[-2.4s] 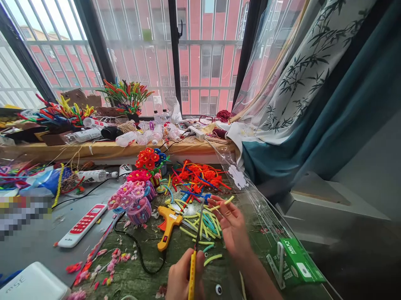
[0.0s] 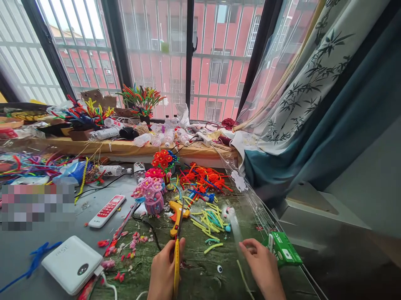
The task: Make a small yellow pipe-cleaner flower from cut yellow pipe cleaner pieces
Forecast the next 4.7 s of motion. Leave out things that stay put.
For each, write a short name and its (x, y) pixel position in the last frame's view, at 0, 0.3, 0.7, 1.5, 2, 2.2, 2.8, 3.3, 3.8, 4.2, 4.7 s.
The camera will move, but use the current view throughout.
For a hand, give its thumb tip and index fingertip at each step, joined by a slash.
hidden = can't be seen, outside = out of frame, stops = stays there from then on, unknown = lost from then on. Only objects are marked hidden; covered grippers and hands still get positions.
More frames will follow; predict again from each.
red and yellow scissors: (178, 238) (187, 233) (187, 222) (187, 222) (207, 225) (214, 226) (234, 228) (237, 226) (235, 233) (240, 237) (240, 237)
short yellow pipe cleaner piece: hidden hidden hidden hidden hidden hidden hidden (198, 237) (197, 229) (197, 202) (195, 202)
left hand: (185, 240)/(182, 257) (193, 236)/(190, 253) (192, 223)/(189, 238) (191, 223)/(192, 233) (215, 225)/(217, 245) (224, 230)/(225, 243) unknown
right hand: (242, 244)/(240, 252) (251, 253)/(247, 257) (231, 222)/(229, 222) (218, 199)/(215, 202) (207, 265)/(205, 227) (209, 262)/(214, 226) (232, 247)/(246, 230) (233, 240)/(249, 235) (237, 253)/(246, 246) (199, 205)/(198, 205) (198, 203)/(197, 205)

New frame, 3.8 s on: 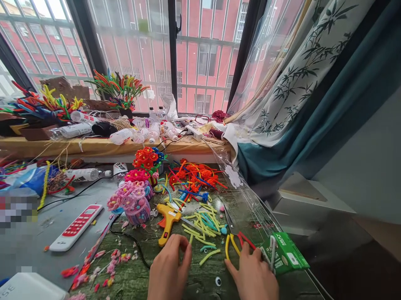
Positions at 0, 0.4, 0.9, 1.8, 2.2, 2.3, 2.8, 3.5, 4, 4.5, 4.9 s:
short yellow pipe cleaner piece: (191, 240) (190, 208) (186, 208) (187, 208) (192, 215) (192, 215) (190, 209) (193, 210) stops
left hand: (189, 246)/(189, 254) (190, 202)/(188, 209) (183, 205)/(182, 212) (188, 208)/(188, 212) (191, 212)/(189, 213) (192, 213)/(190, 215) (192, 211)/(191, 214) (194, 213)/(194, 220) (198, 214)/(197, 220) (198, 216)/(197, 219) (199, 215)/(198, 214)
right hand: (237, 259)/(246, 249) (192, 214)/(191, 212) (190, 210)/(189, 212) (192, 214)/(192, 214) (193, 216)/(192, 225) (194, 215)/(192, 222) (196, 210)/(194, 213) (196, 210)/(195, 214) (196, 209)/(195, 214) (195, 211)/(195, 214) (199, 208)/(197, 211)

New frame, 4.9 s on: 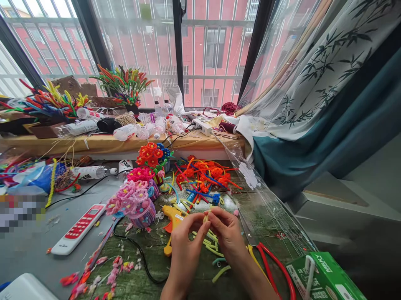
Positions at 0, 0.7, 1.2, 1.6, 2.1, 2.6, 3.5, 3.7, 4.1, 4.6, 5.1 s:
short yellow pipe cleaner piece: (206, 216) (206, 219) (206, 218) (206, 215) (203, 217) (212, 251) (211, 262) stops
short yellow pipe cleaner piece: hidden hidden hidden hidden hidden (206, 220) (199, 219) (199, 219) (203, 214) (209, 184) (205, 171)
left hand: (209, 222)/(208, 220) (206, 227)/(212, 228) (205, 227)/(211, 225) (203, 227)/(209, 220) (205, 219)/(205, 226) (208, 247)/(208, 258) (199, 216)/(195, 220) (196, 217)/(194, 218) (202, 216)/(202, 215) (208, 184)/(209, 187) (208, 170)/(208, 181)
right hand: (209, 214)/(206, 216) (210, 216)/(207, 218) (210, 215)/(207, 218) (208, 214)/(206, 215) (206, 217)/(205, 219) (211, 216)/(214, 223) (202, 222)/(203, 226) (203, 220)/(203, 221) (209, 215)/(208, 211) (214, 182)/(211, 183) (209, 175)/(206, 177)

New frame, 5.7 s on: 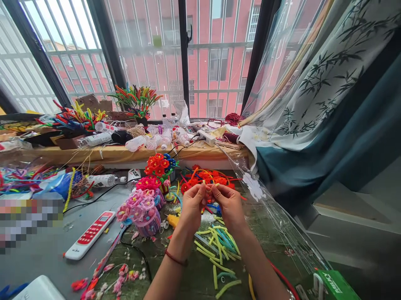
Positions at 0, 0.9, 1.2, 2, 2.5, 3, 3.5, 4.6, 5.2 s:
short yellow pipe cleaner piece: (209, 187) (211, 183) (213, 182) (212, 184) (214, 183) (214, 184) (214, 184) (211, 183) (207, 215)
left hand: (205, 185)/(209, 193) (212, 185)/(208, 198) (213, 185)/(209, 198) (215, 189)/(210, 189) (216, 193)/(214, 188) (215, 193)/(215, 188) (212, 194)/(215, 188) (206, 193)/(209, 189) (202, 230)/(202, 233)
right hand: (211, 187)/(207, 189) (209, 187)/(211, 203) (211, 188)/(210, 197) (217, 184)/(215, 190) (218, 183)/(219, 187) (218, 184)/(219, 189) (220, 183)/(221, 187) (219, 184)/(218, 186) (235, 226)/(238, 232)

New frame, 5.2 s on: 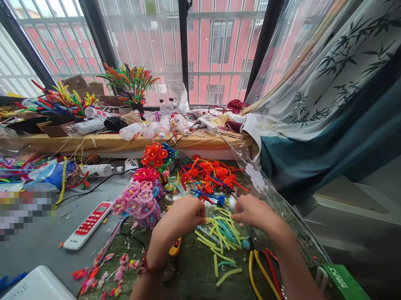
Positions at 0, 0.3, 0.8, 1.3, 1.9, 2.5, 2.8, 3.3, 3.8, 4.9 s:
short yellow pipe cleaner piece: (216, 266) (216, 266) (216, 266) (217, 254) (215, 189) (214, 184) (214, 179) (210, 178) (212, 180) (210, 185)
short yellow pipe cleaner piece: (211, 213) (208, 231) (202, 260) stops
left hand: (202, 223)/(202, 226) (201, 244)/(207, 244) (214, 247)/(218, 243) (213, 243)/(216, 246) (221, 200)/(213, 203) (214, 180)/(210, 184) (216, 182)/(213, 181) (212, 181)/(209, 183) (211, 183)/(212, 185) (203, 192)/(209, 192)
right hand: (235, 218)/(238, 223) (220, 231)/(219, 229) (229, 223)/(227, 226) (230, 211)/(229, 218) (210, 193)/(215, 201) (213, 190)/(212, 194) (216, 188)/(215, 196) (221, 182)/(220, 182) (224, 181)/(222, 177) (218, 183)/(213, 185)

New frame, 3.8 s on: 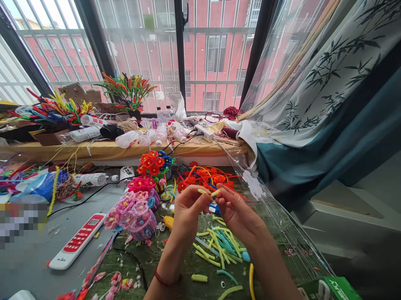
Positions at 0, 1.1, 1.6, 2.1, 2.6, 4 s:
short yellow pipe cleaner piece: (209, 193) (206, 199) (208, 200) (216, 202) (216, 206) (218, 190)
left hand: (209, 194)/(209, 196) (201, 204)/(207, 203) (205, 197)/(206, 209) (222, 206)/(214, 216) (221, 213)/(210, 217) (218, 200)/(220, 194)
right hand: (222, 192)/(220, 187) (215, 194)/(211, 195) (210, 199)/(210, 204) (214, 203)/(219, 212) (213, 209)/(216, 215) (220, 190)/(222, 194)

